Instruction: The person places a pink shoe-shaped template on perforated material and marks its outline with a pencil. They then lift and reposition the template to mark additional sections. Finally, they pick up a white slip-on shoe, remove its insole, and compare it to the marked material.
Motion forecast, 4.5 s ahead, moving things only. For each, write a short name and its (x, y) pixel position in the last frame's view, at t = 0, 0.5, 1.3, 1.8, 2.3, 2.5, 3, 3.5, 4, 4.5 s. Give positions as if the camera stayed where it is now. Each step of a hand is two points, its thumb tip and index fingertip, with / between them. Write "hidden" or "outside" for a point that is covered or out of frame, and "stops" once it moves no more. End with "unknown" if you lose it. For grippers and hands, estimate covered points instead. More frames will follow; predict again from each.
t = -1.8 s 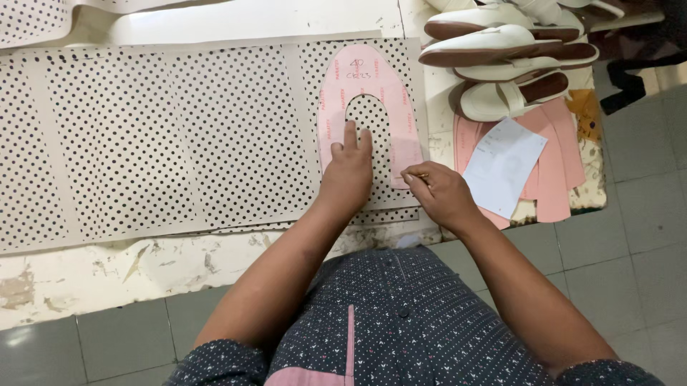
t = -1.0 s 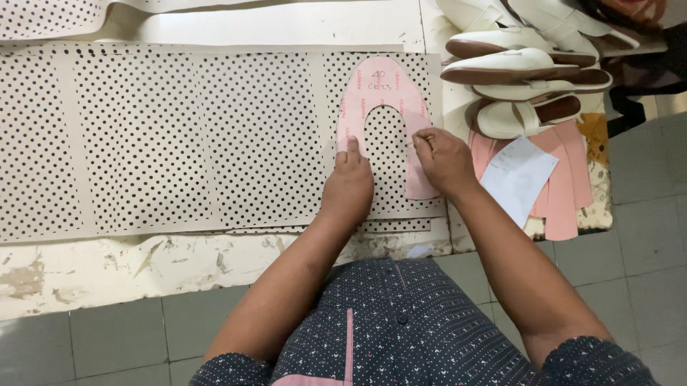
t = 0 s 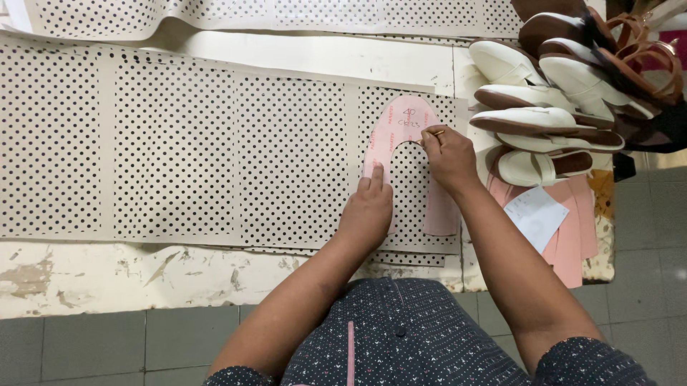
pink U-shaped shoe template: (408, 132) (409, 133) (410, 143) (408, 144) (406, 141) (407, 142) (415, 142) (325, 169) (191, 182) (147, 155)
thin yellow pencil: (433, 131) (405, 153) (411, 240) (399, 243) (378, 245) (381, 246) (456, 230) (445, 236) (434, 242) (404, 211)
left hand: (380, 206)/(382, 190) (379, 205)/(382, 190) (376, 230)/(376, 200) (375, 228)/(376, 198) (374, 226)/(375, 197) (374, 226)/(375, 198) (384, 221)/(372, 191) (311, 255)/(299, 239) (183, 276)/(177, 261) (99, 238)/(82, 218)
right hand: (421, 126)/(419, 126) (396, 154)/(397, 151) (407, 245)/(404, 238) (393, 247)/(391, 241) (374, 247)/(366, 239) (378, 249)/(372, 241) (454, 233)/(449, 225) (468, 253)/(459, 241) (441, 229)/(425, 228) (401, 204)/(385, 214)

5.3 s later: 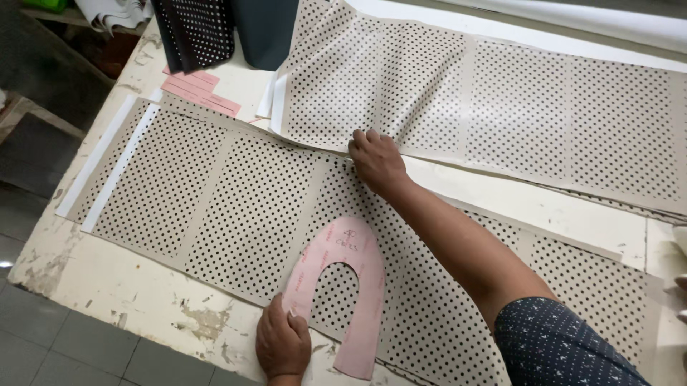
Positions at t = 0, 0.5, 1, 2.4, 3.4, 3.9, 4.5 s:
thin yellow pencil: hidden hidden (364, 178) (646, 292) (641, 292) (640, 292) (663, 308)
beige perforated sheet with white backing: (515, 113) (513, 106) (516, 142) stops
left hand: (293, 315)/(277, 294) (291, 317)/(274, 297) (291, 314)/(276, 296) (293, 320)/(282, 306) stops
right hand: (357, 154)/(351, 143) (380, 69)/(370, 61) (359, 184)/(365, 171) (615, 276)/(622, 277) (614, 277)/(618, 278) (612, 278)/(614, 278) (627, 288)/(632, 288)

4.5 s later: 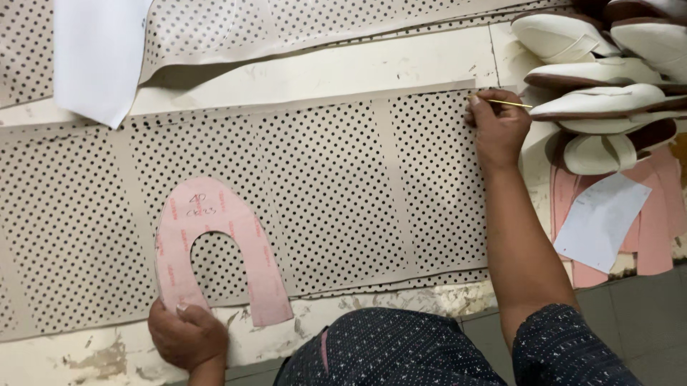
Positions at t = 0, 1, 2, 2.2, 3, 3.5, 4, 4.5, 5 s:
pink U-shaped shoe template: (208, 223) (216, 234) (220, 231) (219, 231) (219, 231) (219, 232) (220, 233) (216, 240) (18, 258)
thin yellow pencil: (505, 103) (385, 299) (390, 294) (387, 300) (373, 300) (372, 300) (374, 301) (399, 299) (342, 321)
left hand: (186, 306)/(163, 299) (183, 314)/(160, 301) (185, 313)/(161, 300) (185, 313)/(161, 300) (183, 315)/(160, 301) (184, 315)/(164, 300) (185, 316)/(161, 302) (178, 322)/(162, 306) (15, 344)/outside
right hand: (472, 99)/(477, 97) (362, 294)/(363, 290) (365, 290)/(369, 287) (362, 293)/(366, 290) (352, 296)/(357, 294) (355, 296)/(357, 297) (355, 298)/(356, 297) (373, 294)/(378, 291) (319, 315)/(324, 308)

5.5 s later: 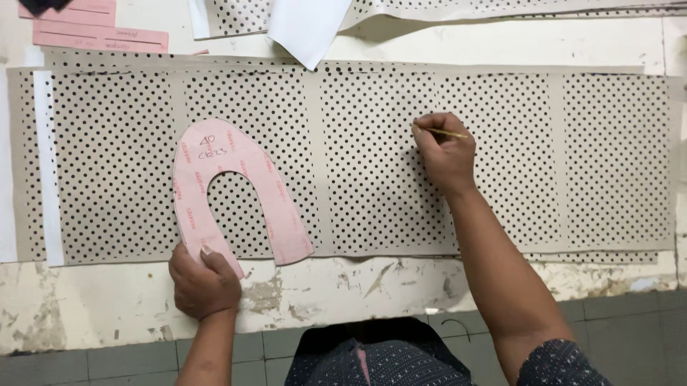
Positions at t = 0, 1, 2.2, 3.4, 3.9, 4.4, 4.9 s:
pink U-shaped shoe template: (223, 164) (227, 174) (226, 173) (117, 156) (129, 156) stops
thin yellow pencil: (442, 132) (407, 76) (410, 78) (298, 279) (296, 271) (289, 272) (290, 273)
left hand: (208, 253)/(183, 243) (210, 255)/(184, 246) (210, 254)/(184, 247) (80, 238)/(57, 221) (89, 241)/(63, 223) stops
right hand: (418, 129)/(421, 125) (383, 78)/(388, 78) (386, 79)/(390, 76) (279, 266)/(281, 262) (275, 262)/(277, 261) stops

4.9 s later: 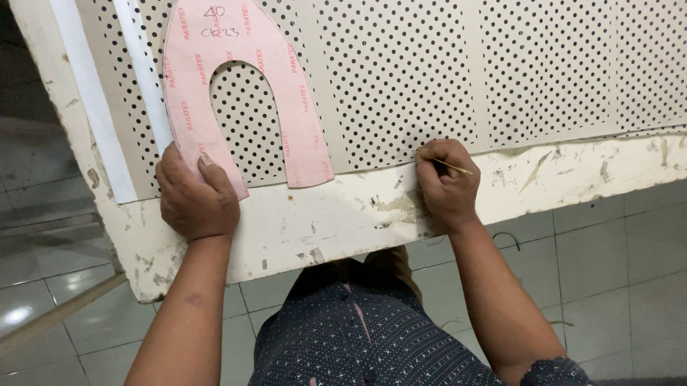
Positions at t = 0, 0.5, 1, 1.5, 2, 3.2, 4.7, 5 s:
pink U-shaped shoe template: (231, 53) (231, 52) (276, 84) (282, 90) (280, 92) (277, 94) (305, 93) (305, 93)
thin yellow pencil: (448, 165) (450, 166) (459, 136) outside outside outside outside hidden
left hand: (205, 162)/(171, 144) (206, 161)/(172, 143) (217, 169)/(198, 142) (226, 173)/(208, 147) (229, 173)/(211, 147) (228, 174)/(209, 147) (389, 85)/(377, 54) outside
right hand: (422, 158)/(425, 158) (422, 158)/(426, 159) (429, 133)/(434, 128) outside outside outside outside outside

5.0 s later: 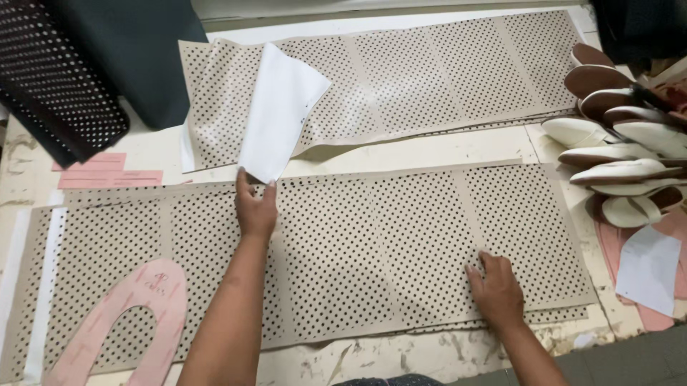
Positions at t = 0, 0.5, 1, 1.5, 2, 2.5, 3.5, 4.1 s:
beige perforated sheet: (327, 257) (327, 257) (327, 257) (327, 257) (330, 257) (326, 259) (347, 205) (429, 212)
left hand: (272, 182)/(242, 167) (170, 137)/(171, 141) (228, 255)/(201, 244) (210, 355)/(167, 348) outside/(208, 383) outside/(205, 384) (250, 291)/(269, 266) (233, 183)/(237, 174)
right hand: (468, 269)/(482, 253) (468, 276)/(483, 262) (522, 253)/(533, 250) (548, 252)/(558, 254) (556, 256)/(576, 253) (563, 252)/(574, 249) (554, 50)/(555, 38) (574, 6)/outside

